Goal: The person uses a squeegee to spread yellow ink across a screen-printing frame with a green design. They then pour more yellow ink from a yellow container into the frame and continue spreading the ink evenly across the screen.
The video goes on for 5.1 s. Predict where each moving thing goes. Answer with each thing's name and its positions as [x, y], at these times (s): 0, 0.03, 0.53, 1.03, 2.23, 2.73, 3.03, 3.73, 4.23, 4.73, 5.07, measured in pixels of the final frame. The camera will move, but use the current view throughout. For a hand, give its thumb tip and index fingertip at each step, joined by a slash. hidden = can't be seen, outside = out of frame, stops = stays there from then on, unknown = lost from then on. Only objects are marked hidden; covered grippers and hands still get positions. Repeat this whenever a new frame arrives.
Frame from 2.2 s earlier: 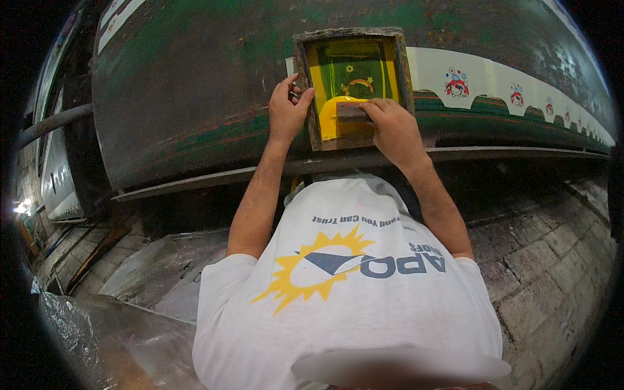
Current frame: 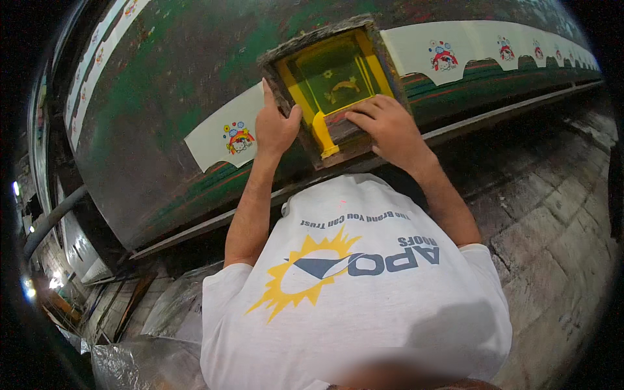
wooden screen-printing frame: [334, 89] [333, 88] [332, 85] [334, 86] [341, 86] [337, 83] [365, 71] [420, 57] [418, 58] [421, 57] [425, 58]
wooden squeegee: [348, 122] [348, 123] [343, 118] [339, 97] [347, 117] [346, 117] [382, 107] [452, 87] [453, 86] [434, 44] [426, 24]
left hand: [296, 106]/[260, 79] [296, 105]/[262, 78] [290, 103]/[264, 76] [296, 102]/[261, 76] [307, 99]/[270, 72] [298, 97]/[260, 73] [325, 91]/[282, 61] [387, 62]/[356, 30] [388, 64]/[359, 32] [392, 63]/[356, 32] [395, 61]/[357, 32]
right hand: [375, 134]/[350, 114] [373, 134]/[349, 114] [362, 131]/[342, 108] [357, 106]/[343, 91] [381, 124]/[354, 106] [370, 126]/[347, 108] [401, 120]/[381, 96] [457, 96]/[446, 78] [459, 97]/[449, 81] [445, 49]/[431, 36] [436, 25]/[424, 14]

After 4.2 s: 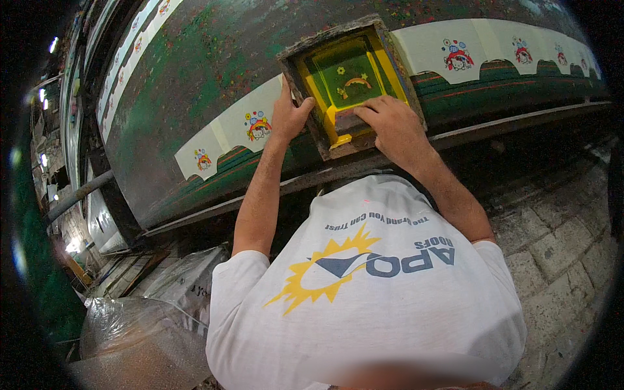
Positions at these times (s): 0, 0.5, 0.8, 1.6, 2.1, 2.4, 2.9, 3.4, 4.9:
wooden screen-printing frame: [350, 86] [351, 85] [355, 85] [356, 85] [411, 65] [444, 59] [436, 59] [439, 60] [454, 57]
wooden squeegee: [356, 117] [341, 73] [337, 52] [359, 112] [422, 97] [461, 88] [457, 87] [448, 54] [469, 89]
left hand: [311, 98]/[287, 71] [315, 97]/[285, 71] [318, 95]/[287, 70] [318, 95]/[286, 71] [371, 77]/[332, 45] [408, 65]/[373, 34] [402, 65]/[374, 36] [404, 64]/[385, 38] [420, 62]/[381, 28]
right hand: [378, 126]/[361, 111] [364, 74]/[346, 63] [353, 48]/[341, 40] [383, 120]/[361, 103] [445, 106]/[427, 89] [477, 99]/[465, 82] [473, 94]/[458, 78] [463, 63]/[448, 48] [489, 99]/[473, 81]

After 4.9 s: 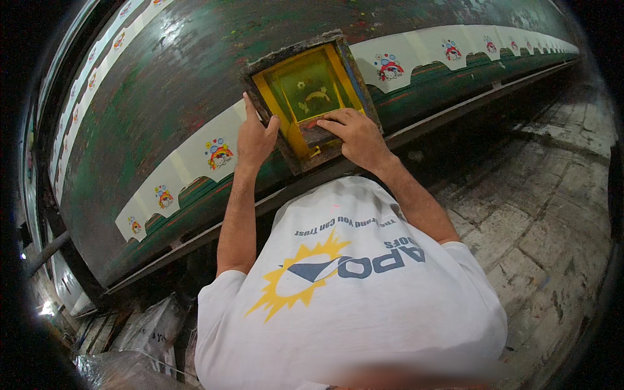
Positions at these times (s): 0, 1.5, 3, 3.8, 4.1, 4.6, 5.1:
wooden screen-printing frame: [311, 99] [369, 75] [378, 72] [436, 55] [431, 56] [430, 58] [439, 57]
wooden squeegee: [321, 130] [380, 70] [399, 92] [455, 74] [451, 74] [458, 75] [440, 39]
left hand: [275, 117]/[240, 95] [341, 84]/[312, 65] [351, 80]/[315, 57] [415, 58]/[397, 28] [415, 59]/[392, 34] [411, 62]/[383, 41] [418, 62]/[389, 40]
right hand: [346, 132]/[323, 121] [391, 73]/[379, 64] [416, 97]/[400, 86] [463, 81]/[454, 68] [459, 82]/[451, 69] [467, 81]/[457, 71] [450, 39]/[438, 31]

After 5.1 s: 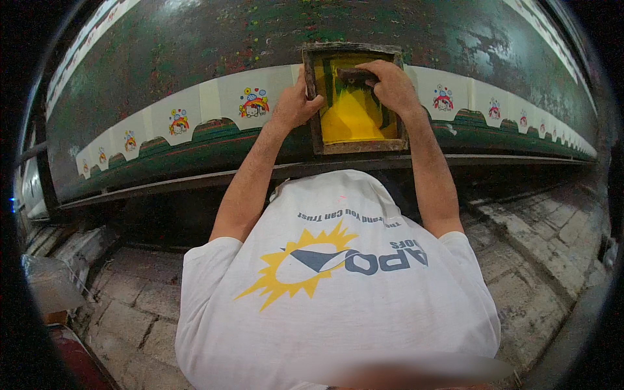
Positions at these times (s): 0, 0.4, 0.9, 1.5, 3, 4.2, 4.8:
wooden screen-printing frame: [356, 97] [358, 98] [355, 98] [427, 100] [426, 101] [430, 100] [481, 108]
wooden squeegee: [358, 76] [358, 80] [358, 122] [432, 125] [436, 92] [438, 123] [485, 130]
left hand: [320, 99]/[298, 67] [324, 101]/[300, 69] [320, 99]/[297, 68] [400, 101]/[380, 63] [401, 99]/[381, 68] [407, 98]/[385, 64] [464, 109]/[451, 74]
right hand: [374, 79]/[360, 66] [380, 85]/[361, 72] [380, 133]/[363, 115] [447, 137]/[437, 120] [446, 101]/[440, 87] [449, 133]/[441, 118] [493, 140]/[489, 126]

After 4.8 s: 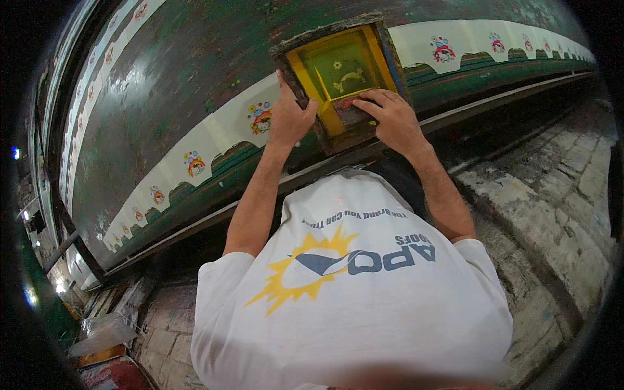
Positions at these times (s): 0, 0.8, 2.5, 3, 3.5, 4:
wooden screen-printing frame: [342, 81] [349, 77] [356, 80] [426, 54] [421, 54] [421, 55]
wooden squeegee: [354, 109] [354, 101] [366, 104] [436, 80] stops
left hand: [311, 102]/[272, 75] [317, 91]/[287, 71] [325, 93]/[290, 69] [404, 66]/[368, 38] [400, 63]/[378, 48] [402, 61]/[375, 50]
right hand: [379, 115]/[357, 102] [377, 109]/[361, 92] [389, 109]/[369, 96] [459, 86]/[445, 71] stops

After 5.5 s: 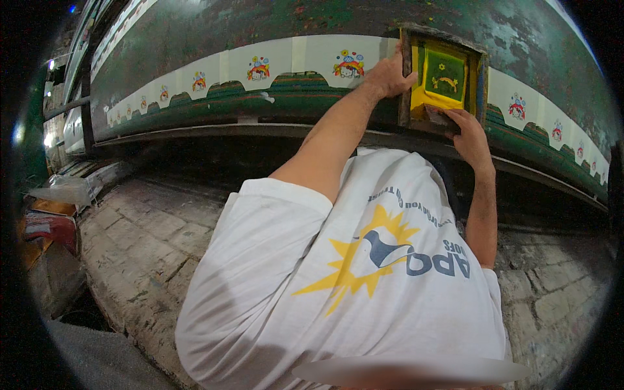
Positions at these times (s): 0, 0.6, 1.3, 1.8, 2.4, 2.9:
wooden screen-printing frame: [444, 82] [441, 85] [440, 84] [457, 87] [502, 105] [500, 105]
wooden squeegee: [442, 117] [444, 121] [435, 122] [440, 127] [484, 136] [483, 132]
left hand: [415, 75]/[396, 52] [416, 76]/[399, 48] [413, 77]/[395, 58] [427, 83]/[411, 46] [485, 98]/[475, 75] [487, 97]/[466, 70]
right hand: [458, 134]/[448, 110] [258, 247]/[259, 218] [417, 140]/[422, 135] [460, 149]/[453, 123] [515, 152]/[512, 134] [516, 148]/[513, 130]

